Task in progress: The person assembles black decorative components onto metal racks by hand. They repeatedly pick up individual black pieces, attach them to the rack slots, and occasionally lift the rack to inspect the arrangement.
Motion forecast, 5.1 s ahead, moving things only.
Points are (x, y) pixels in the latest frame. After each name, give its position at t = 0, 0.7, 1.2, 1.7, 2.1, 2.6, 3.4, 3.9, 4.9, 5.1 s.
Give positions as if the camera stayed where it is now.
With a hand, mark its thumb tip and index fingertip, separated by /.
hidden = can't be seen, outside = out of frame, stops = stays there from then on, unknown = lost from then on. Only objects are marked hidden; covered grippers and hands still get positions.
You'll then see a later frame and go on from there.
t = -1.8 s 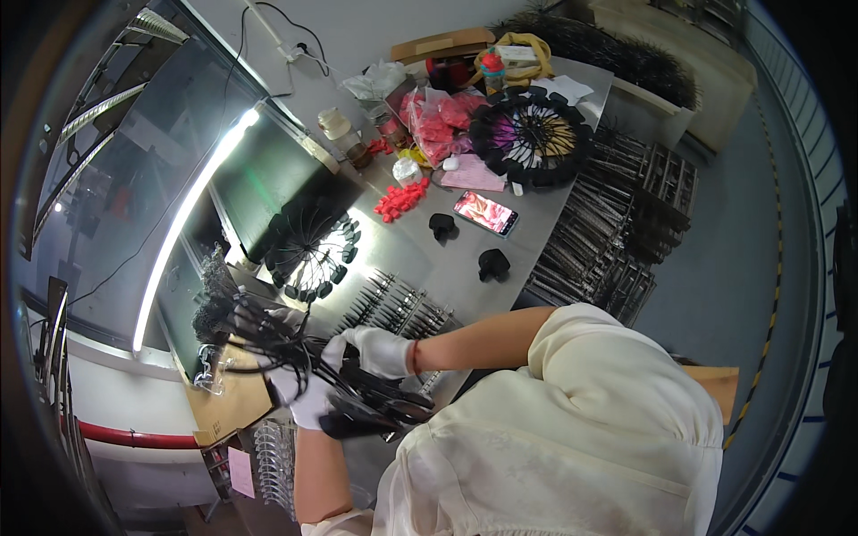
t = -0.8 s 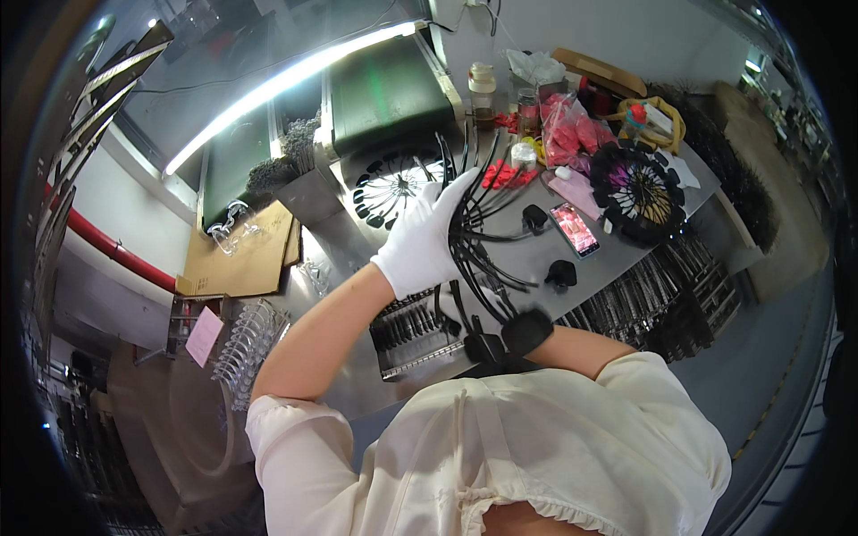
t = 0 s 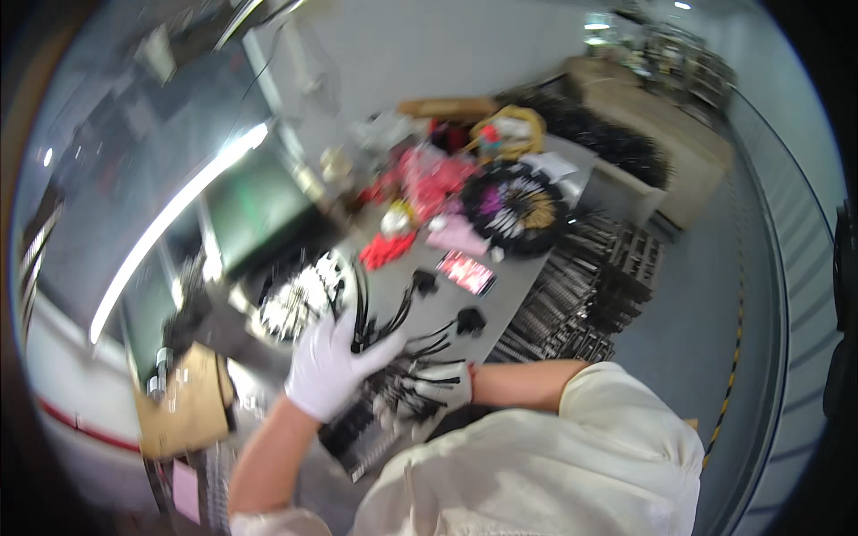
black spoked plastic sprue: (382, 351) (502, 35) hidden hidden hidden hidden hidden hidden hidden hidden
stack of black lenses: (415, 406) (438, 392) (404, 431) (372, 466) (381, 477) (402, 477) (352, 494) (353, 491) (351, 486) (348, 496)
left hand: (347, 364)/(380, 324) (404, 133)/(411, 132) (412, 437)/(421, 438) (399, 470)/(405, 458) (406, 474)/(417, 479) (418, 479)/(417, 464) (349, 479)/(354, 469) (358, 473)/(357, 466) (355, 472)/(360, 468) (353, 478)/(360, 469)
right hand: (405, 410)/(381, 411) (414, 389)/(407, 382) (401, 459)/(387, 443) (378, 481)/(351, 465) (387, 494)/(356, 467) (416, 491)/(377, 473) (368, 480)/(349, 478) (369, 483)/(348, 485) stops

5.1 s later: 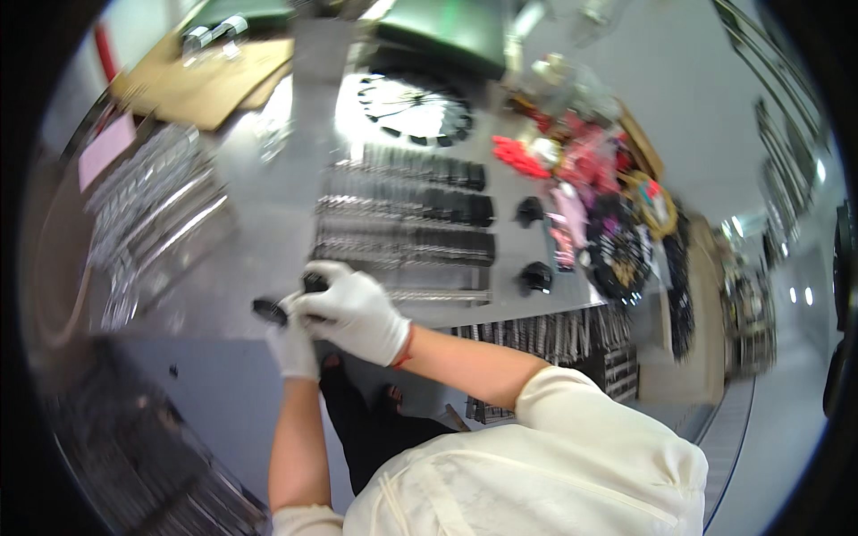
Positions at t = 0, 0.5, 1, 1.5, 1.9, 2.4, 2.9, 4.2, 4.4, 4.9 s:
stack of black lenses: (272, 311) (255, 313) (328, 366) (367, 401) (441, 347) (424, 294) (420, 295) (421, 295) (429, 294) (466, 294)
left hand: (291, 297)/(302, 296) (278, 297)/(292, 294) (324, 322)/(323, 286) (367, 369)/(384, 340) (426, 388)/(428, 386) (372, 324)/(363, 279) (352, 325)/(340, 275) (350, 319)/(336, 273) (349, 320)/(338, 273) (359, 318)/(344, 270)
right hand: (313, 319)/(300, 304) (364, 323)/(356, 302) (408, 322)/(402, 283) (426, 390)/(425, 321) (449, 366)/(429, 326) (410, 316)/(408, 294) (416, 319)/(414, 301) (420, 320)/(412, 311) (424, 326)/(419, 311) (460, 319)/(457, 299)

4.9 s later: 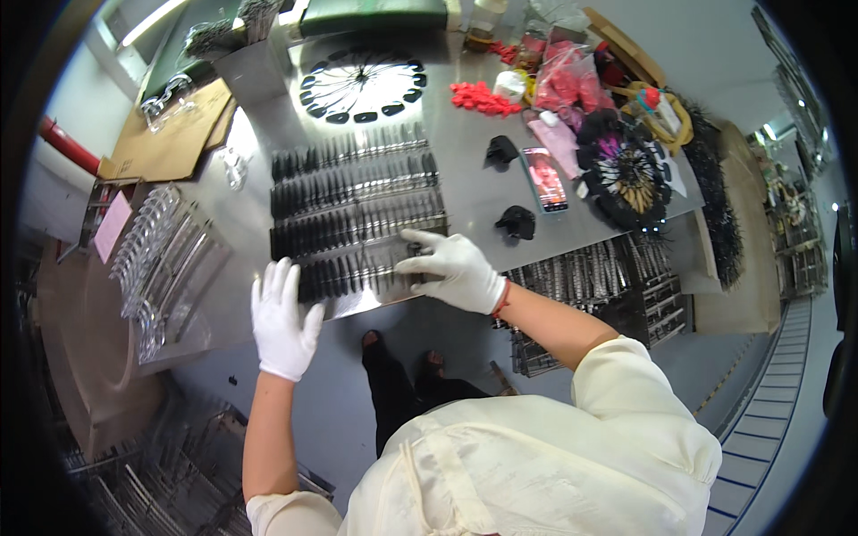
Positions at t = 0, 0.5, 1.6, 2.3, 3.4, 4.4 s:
metal rack filled with black lenses: (357, 210) (357, 210) (357, 210) (357, 210) (351, 191) (367, 200)
left hand: (320, 307)/(294, 268) (367, 304)/(353, 260) (415, 295)/(420, 245) (392, 298)/(391, 239) (251, 55)/(235, 52) (179, 238)/(191, 240)
right hand: (420, 287)/(406, 269) (412, 286)/(396, 270) (443, 282)/(454, 227) (422, 262)/(434, 238) (441, 279)/(452, 269) (454, 268)/(466, 251)

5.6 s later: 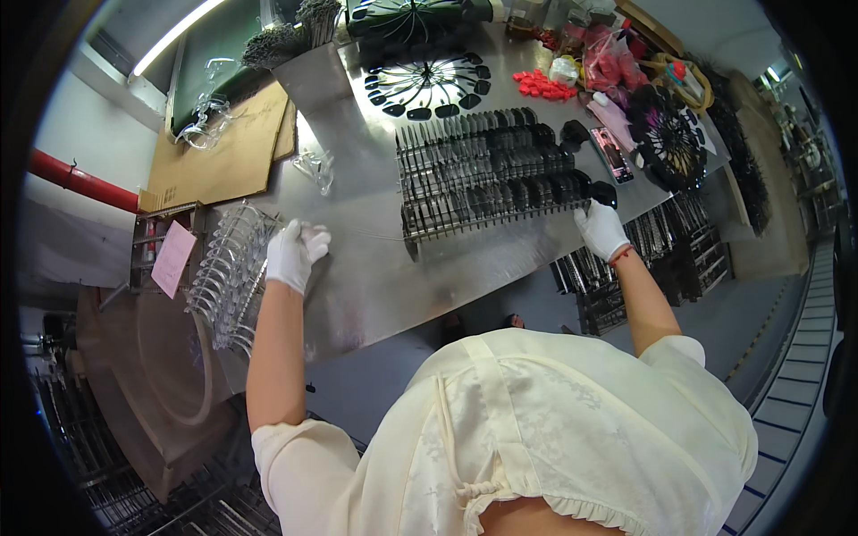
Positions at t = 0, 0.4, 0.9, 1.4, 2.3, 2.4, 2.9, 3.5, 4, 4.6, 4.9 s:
metal rack filled with black lenses: (491, 177) (475, 166) (473, 177) (478, 184) (424, 204) (421, 203) (431, 192) (470, 149) (515, 145) (736, 31) (785, 79)
thin metal wire rod: (369, 239) (416, 213) (415, 240) hidden hidden hidden hidden hidden hidden hidden hidden
small red clip: hidden hidden hidden hidden hidden hidden (556, 111) (569, 175) (490, 157) (605, 5) outside
left hand: (295, 216)/(309, 224) (342, 217)/(353, 225) (355, 238)/(354, 255) (360, 247)/(367, 262) (359, 279)/(353, 276) (354, 275)/(350, 271) (358, 274)/(356, 256) (384, 234)/(380, 236) (426, 228)/(422, 236) (552, 154)/(568, 218) unknown
right hand: (577, 208)/(580, 205) (557, 206)/(561, 203) (537, 227)/(546, 222) (533, 216)/(537, 212) (544, 91)/(542, 96) (556, 87)/(552, 93) (560, 112)/(558, 106) (566, 170)/(562, 166) (480, 155)/(491, 145) (628, 174)/(635, 142) (786, 159)/(764, 160)

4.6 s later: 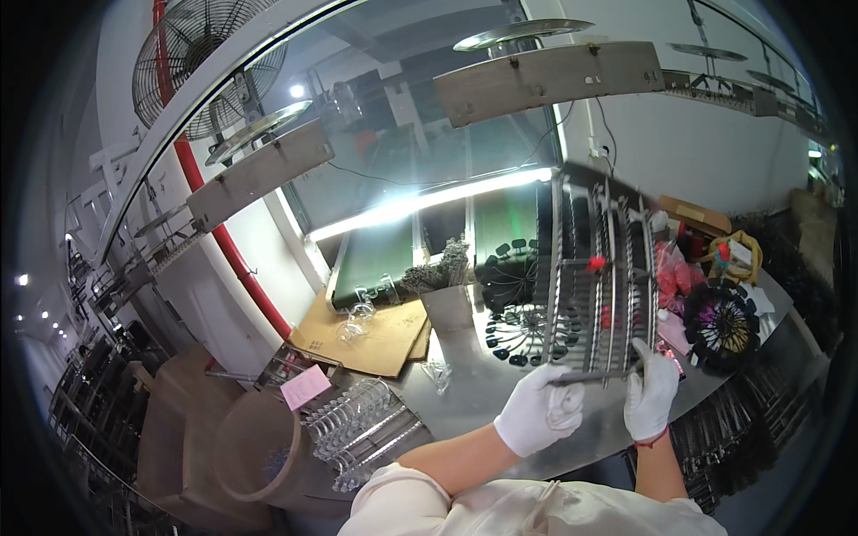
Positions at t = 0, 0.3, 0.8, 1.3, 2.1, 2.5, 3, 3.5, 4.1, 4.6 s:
metal rack filled with black lenses: (599, 275) (668, 255) (688, 236) (637, 170) (548, 79) hidden hidden hidden hidden hidden
stack of black lenses: (655, 399) (655, 399) (655, 399) (655, 399) (655, 399) (655, 399) (640, 405) (555, 464) (540, 461) (533, 447)
slotted metal rack: (547, 83) (547, 83) (593, 62) (415, 264) (497, 405) (509, 425) (543, 417) (550, 408) stops
small red clip: (597, 264) (657, 217) (672, 195) (603, 132) hidden hidden hidden hidden hidden hidden
left hand: (558, 366)/(561, 399) (624, 337)/(609, 195) (561, 69)/(532, 18) (377, 310)/(349, 275) (438, 405)/(423, 400) (446, 420)/(454, 432) (487, 427)/(488, 433) (564, 442)/(575, 436) (555, 468)/(566, 473) (537, 460)/(549, 456)
right hand: (633, 372)/(638, 348) (758, 288)/(745, 305) (772, 245)/(768, 263) (718, 137)/(729, 167) (586, 12)/(588, 17) (650, 234)/(648, 213) (641, 407)/(642, 400) (561, 469)/(550, 450) (537, 469)/(526, 458) (537, 455)/(523, 423)

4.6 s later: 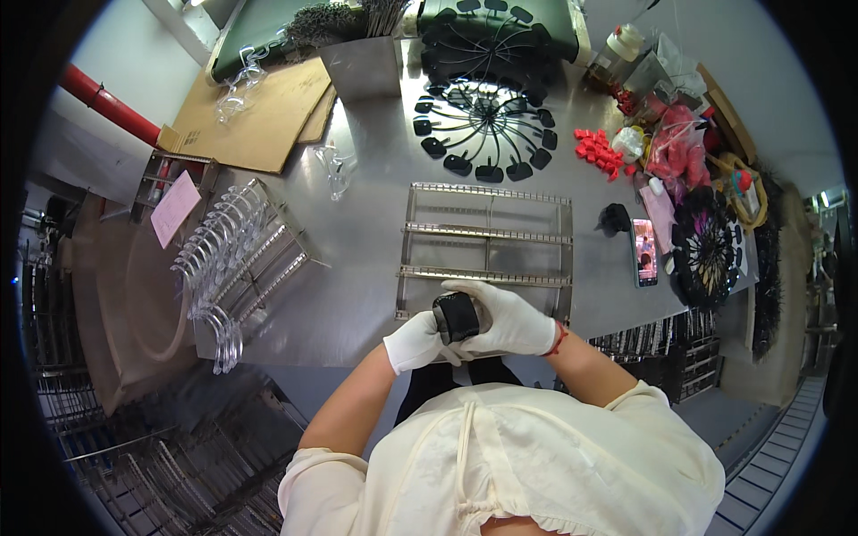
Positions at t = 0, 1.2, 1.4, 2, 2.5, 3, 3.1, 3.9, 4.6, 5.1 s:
stack of black lenses: (456, 316) (407, 278) (406, 278) (403, 265) (464, 245) (541, 186) (530, 180) (521, 195) hidden hidden
slotted metal rack: (485, 255) (485, 255) (485, 255) (485, 255) (485, 255) (485, 255) (485, 255) (485, 255) (489, 257) (455, 299)
left hand: (458, 336)/(474, 330) (419, 257)/(423, 239) (422, 259)/(424, 241) (421, 252)/(430, 241) (485, 256)/(497, 253) (462, 206)/(463, 174) (462, 201)/(460, 161) (455, 225)/(466, 184) (472, 289)/(475, 263) (441, 345)/(439, 330)
right hand: (461, 348)/(447, 287) (443, 210)/(432, 183) (468, 213)/(457, 186) (504, 221)/(501, 174) (502, 246)/(501, 180) (535, 215)/(542, 175) (527, 211)/(532, 175) (514, 221)/(509, 198) (553, 232)/(549, 191) (514, 189)/(517, 168)

